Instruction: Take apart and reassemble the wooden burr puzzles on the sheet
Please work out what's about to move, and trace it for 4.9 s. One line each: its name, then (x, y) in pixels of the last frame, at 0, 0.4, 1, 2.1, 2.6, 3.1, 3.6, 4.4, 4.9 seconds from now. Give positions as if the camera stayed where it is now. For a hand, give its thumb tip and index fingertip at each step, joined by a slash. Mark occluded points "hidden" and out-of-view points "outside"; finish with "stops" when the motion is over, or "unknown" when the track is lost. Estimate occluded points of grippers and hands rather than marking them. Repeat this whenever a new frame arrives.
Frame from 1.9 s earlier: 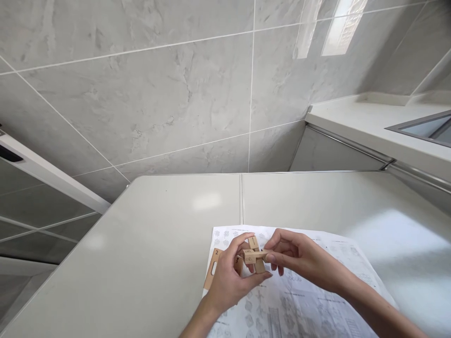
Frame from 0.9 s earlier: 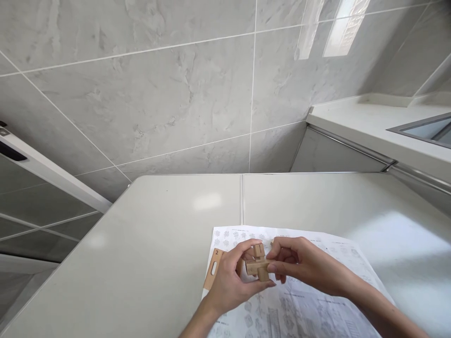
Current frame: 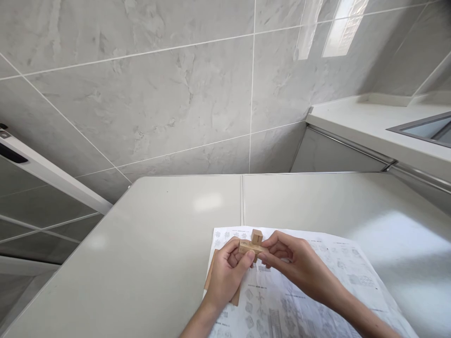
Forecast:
small wooden burr puzzle: (254, 244) (253, 244) (257, 262) (257, 253) (249, 247) (249, 249) (236, 239) (240, 242) (249, 245)
small notched wooden block: (258, 249) (257, 249) (268, 258) (279, 246) (270, 244) (259, 249) (262, 234) (261, 251) (262, 248)
left hand: (255, 248)/(251, 261) (252, 246)/(248, 261) (259, 251)/(251, 268) (252, 243)/(250, 258) (244, 238)/(247, 248) (244, 237)/(248, 249) (229, 230)/(233, 245) (233, 231)/(239, 243) (247, 239)/(248, 237)
right hand: (255, 252)/(263, 258) (253, 255)/(261, 259) (262, 247)/(267, 264) (282, 242)/(287, 251) (273, 252)/(290, 259) (265, 252)/(266, 260) (272, 238)/(269, 231) (267, 247)/(264, 250) (271, 249)/(261, 256)

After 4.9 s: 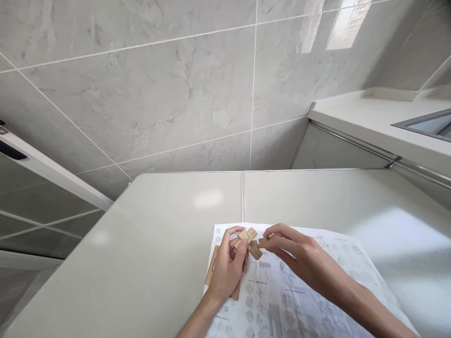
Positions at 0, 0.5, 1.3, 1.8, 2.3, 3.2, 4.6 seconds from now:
small wooden burr puzzle: (249, 241) (250, 243) (253, 251) (254, 252) (253, 248) (251, 251) (344, 230)
small notched wooden block: (262, 244) (258, 245) (262, 250) (261, 254) (262, 245) (258, 251) hidden
left hand: (247, 235)/(248, 233) (248, 237)/(249, 232) (271, 269)/(258, 234) (270, 273)/(261, 234) (271, 271)/(261, 241) (264, 280)/(260, 241) (234, 237)/(236, 230)
right hand: (271, 246)/(261, 252) (268, 249)/(255, 257) (273, 249)/(256, 253) (268, 255)/(257, 258) (273, 232)/(267, 234) (257, 250)/(265, 277) (352, 236)/(367, 258)

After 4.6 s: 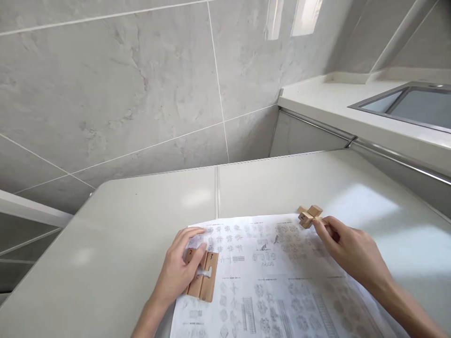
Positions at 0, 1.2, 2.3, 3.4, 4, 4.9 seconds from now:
flat wooden piece with closed slot: (190, 259) (195, 273) hidden (235, 253) (235, 247) (249, 256)
flat notched wooden piece: (198, 276) (199, 279) (270, 285) (256, 271) stops
flat notched wooden piece: (209, 277) (210, 275) (275, 276) (271, 271) (284, 253) (272, 276)
left hand: (203, 243)/(206, 234) (219, 297)/(211, 249) (294, 311)/(280, 243) (235, 256)/(239, 247) (231, 250)/(238, 243) (248, 262)/(257, 254)
right hand: (315, 222)/(328, 241) (303, 247)/(303, 253) (287, 250)/(285, 258) (276, 292)/(265, 251) (303, 267)/(276, 236) (279, 284)/(265, 254)

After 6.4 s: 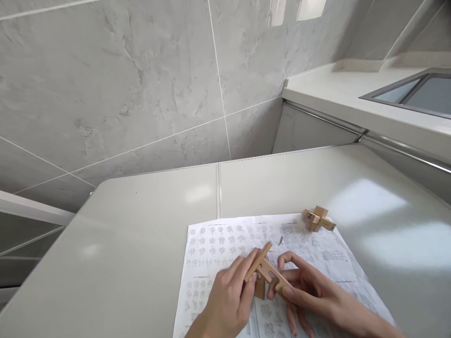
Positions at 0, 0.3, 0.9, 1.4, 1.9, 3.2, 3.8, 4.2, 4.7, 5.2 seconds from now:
flat wooden piece with closed slot: (258, 262) (253, 259) (257, 263) (276, 274) (279, 280) (287, 255) (285, 255) (281, 271) (279, 272) (286, 288)
flat notched wooden piece: (260, 285) (260, 285) (260, 285) (260, 285) (260, 285) (269, 293) (260, 284) (272, 303) (279, 312) (287, 319)
flat notched wooden piece: (275, 276) (275, 276) (275, 278) (269, 270) (271, 268) (284, 245) (281, 247) (272, 263) (268, 272) (280, 299)
left hand: (253, 275)/(261, 247) (250, 272)/(258, 243) (254, 278)/(266, 248) (268, 292)/(282, 263) (264, 291)/(274, 281) (284, 335)/(277, 263) (281, 337)/(249, 249) outside/(258, 275) outside/(279, 301) outside/(292, 312)
right hand: (281, 285)/(278, 280) (281, 289)/(281, 296) (279, 289)/(282, 300) (279, 293)/(279, 297) (279, 293)/(277, 294) (286, 262)/(284, 271) (285, 261)/(285, 283) (282, 273)/(284, 297) (282, 281)/(290, 303) (292, 313)/outside

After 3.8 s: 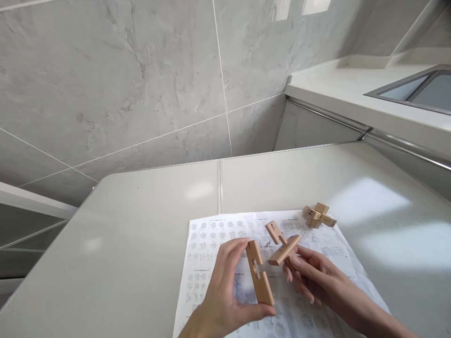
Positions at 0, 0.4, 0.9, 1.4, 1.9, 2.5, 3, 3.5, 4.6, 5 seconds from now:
flat wooden piece with closed slot: (285, 250) (281, 265) (279, 266) (285, 281) (286, 334) (273, 330) (272, 292) (302, 229) stops
flat notched wooden piece: (260, 275) (272, 295) (279, 303) (287, 310) (299, 308) (289, 303) (283, 279) (300, 233) stops
flat notched wooden piece: (281, 241) (272, 257) (268, 265) (279, 291) (295, 329) (290, 321) (288, 296) (300, 229) stops
left hand: (279, 327)/(249, 243) outside/(258, 267) (284, 334)/(279, 292) (283, 329)/(291, 303) (283, 325)/(297, 305) (274, 310)/(293, 300) (267, 289)/(276, 273) (264, 286)/(270, 254) (258, 284)/(265, 256) (256, 282)/(265, 260)
right hand: (284, 255)/(285, 276) (281, 267)/(283, 290) (282, 275)/(289, 295) (291, 305)/(299, 330) (300, 326)/outside (296, 324)/outside (291, 292)/(305, 328) (301, 236)/(298, 257) (285, 253)/(288, 266) (286, 252)/(284, 260)

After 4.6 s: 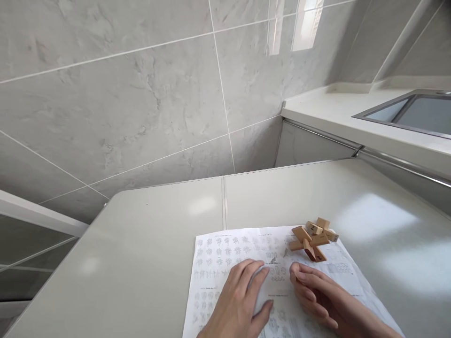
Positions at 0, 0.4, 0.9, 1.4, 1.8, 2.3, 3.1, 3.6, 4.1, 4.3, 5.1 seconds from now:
right hand: (292, 269)/(296, 282) (292, 268)/(291, 277) (292, 271)/(293, 280) (293, 273)/(294, 282) (294, 273)/(295, 282) (294, 274)/(295, 283) (294, 277)/(297, 285) (294, 277)/(295, 282) (296, 272)/(304, 287) (326, 258)/(346, 293) (349, 232)/(342, 232)

